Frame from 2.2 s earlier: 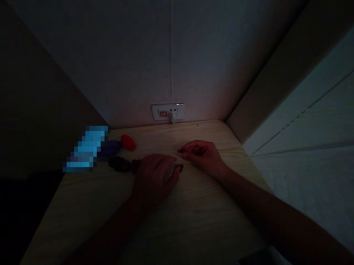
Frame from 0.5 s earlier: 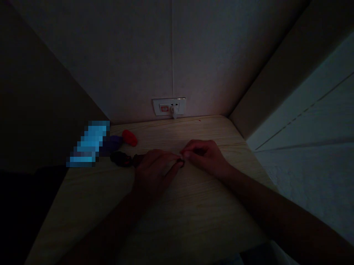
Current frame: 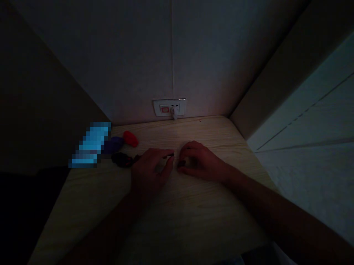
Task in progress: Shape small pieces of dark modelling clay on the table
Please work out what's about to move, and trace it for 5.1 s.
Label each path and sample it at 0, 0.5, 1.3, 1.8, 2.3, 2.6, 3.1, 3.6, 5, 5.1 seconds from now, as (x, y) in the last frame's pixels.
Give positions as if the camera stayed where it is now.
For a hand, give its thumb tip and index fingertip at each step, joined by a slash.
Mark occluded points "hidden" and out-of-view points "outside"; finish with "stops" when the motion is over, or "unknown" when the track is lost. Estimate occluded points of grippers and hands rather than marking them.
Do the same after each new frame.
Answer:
dark clay lump: (181, 163) (184, 158) (184, 155) stops
tiny dark clay piece: (171, 155) (175, 160) (174, 162) (172, 162) (170, 162) (171, 160) (172, 158) stops
left hand: (170, 157)/(173, 154) (175, 161)/(179, 158) (177, 162)/(175, 161) (170, 156)/(176, 154) (177, 162)/(174, 161) (168, 154)/(175, 157) (174, 159)/(176, 154) stops
right hand: (179, 171)/(180, 165) (180, 167)/(184, 157) (179, 165)/(183, 155) stops

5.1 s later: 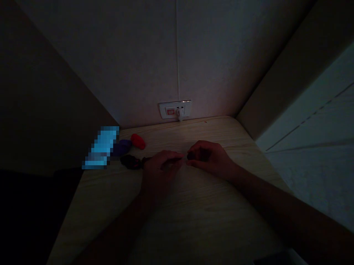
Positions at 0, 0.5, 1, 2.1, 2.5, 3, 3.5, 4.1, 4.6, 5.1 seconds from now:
left hand: (180, 160)/(183, 157) (182, 161)/(183, 160) (181, 160)/(184, 156) (184, 163)/(183, 160) (176, 156)/(180, 167) (185, 163)/(182, 160) (181, 159)/(184, 158) (183, 163)/(183, 160) (184, 163)/(185, 159) (177, 156)/(181, 148)

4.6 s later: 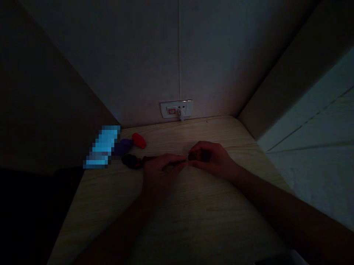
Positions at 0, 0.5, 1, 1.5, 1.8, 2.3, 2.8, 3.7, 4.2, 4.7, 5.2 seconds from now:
tiny dark clay piece: (180, 161) (179, 154) (179, 154) (178, 155) (179, 155) (179, 156) (182, 160) (180, 157) (179, 155) (181, 158) (183, 161)
left hand: (185, 163)/(186, 159) (178, 155)/(182, 147) (180, 155)/(183, 169) (178, 156)/(184, 150) (183, 157)/(184, 157) (181, 157)/(185, 151) (186, 161)/(183, 160) (181, 154)/(183, 159) (181, 158)/(184, 154) (181, 156)/(184, 163) (187, 164)/(184, 158)

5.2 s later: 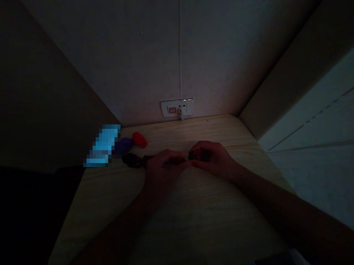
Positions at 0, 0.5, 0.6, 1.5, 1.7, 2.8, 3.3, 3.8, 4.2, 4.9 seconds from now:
tiny dark clay piece: (183, 160) (183, 158) (183, 158) (182, 156) stops
left hand: (188, 163)/(184, 157) (180, 155)/(187, 158) (182, 156)/(187, 154) (185, 159)/(184, 153) (184, 157)/(184, 153) (187, 158)/(187, 154) (187, 157)/(187, 153) (184, 155)/(186, 149) (185, 155)/(187, 154) (183, 153)/(186, 151)
right hand: (189, 164)/(191, 157) (188, 164)/(191, 157) (188, 164)/(190, 157) (190, 168)/(190, 156) (190, 168)/(190, 156) (190, 172)/(192, 157) (190, 169)/(191, 151) stops

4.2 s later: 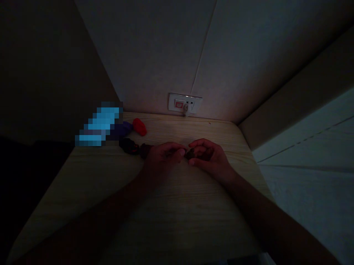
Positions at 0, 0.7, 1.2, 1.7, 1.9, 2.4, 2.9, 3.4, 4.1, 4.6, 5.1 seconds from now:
left hand: (184, 151)/(187, 150) (184, 148)/(186, 147) (184, 151)/(187, 148) (187, 152)/(183, 153) (186, 153)/(187, 147) (182, 149)/(186, 142) (185, 150)/(184, 149) (187, 153)/(184, 151) (185, 152)/(187, 147) (190, 159)/(184, 154) (186, 152)/(185, 153)
right hand: (188, 165)/(191, 147) (188, 164)/(191, 147) (188, 162)/(192, 147) (188, 162)/(192, 147) (189, 162)/(192, 147) (189, 161)/(193, 147) (189, 159)/(194, 149) (188, 161)/(199, 151) stops

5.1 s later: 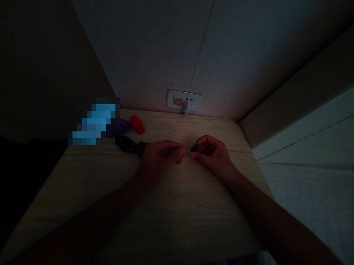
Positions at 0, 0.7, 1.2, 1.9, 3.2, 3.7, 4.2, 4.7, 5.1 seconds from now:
left hand: (186, 150)/(185, 151) (189, 155)/(181, 155) (185, 152)/(187, 149) (183, 150)/(187, 147) (190, 157)/(184, 149) (185, 150)/(186, 145) (183, 144)/(181, 156) (179, 146)/(186, 147) (184, 147)/(185, 151)

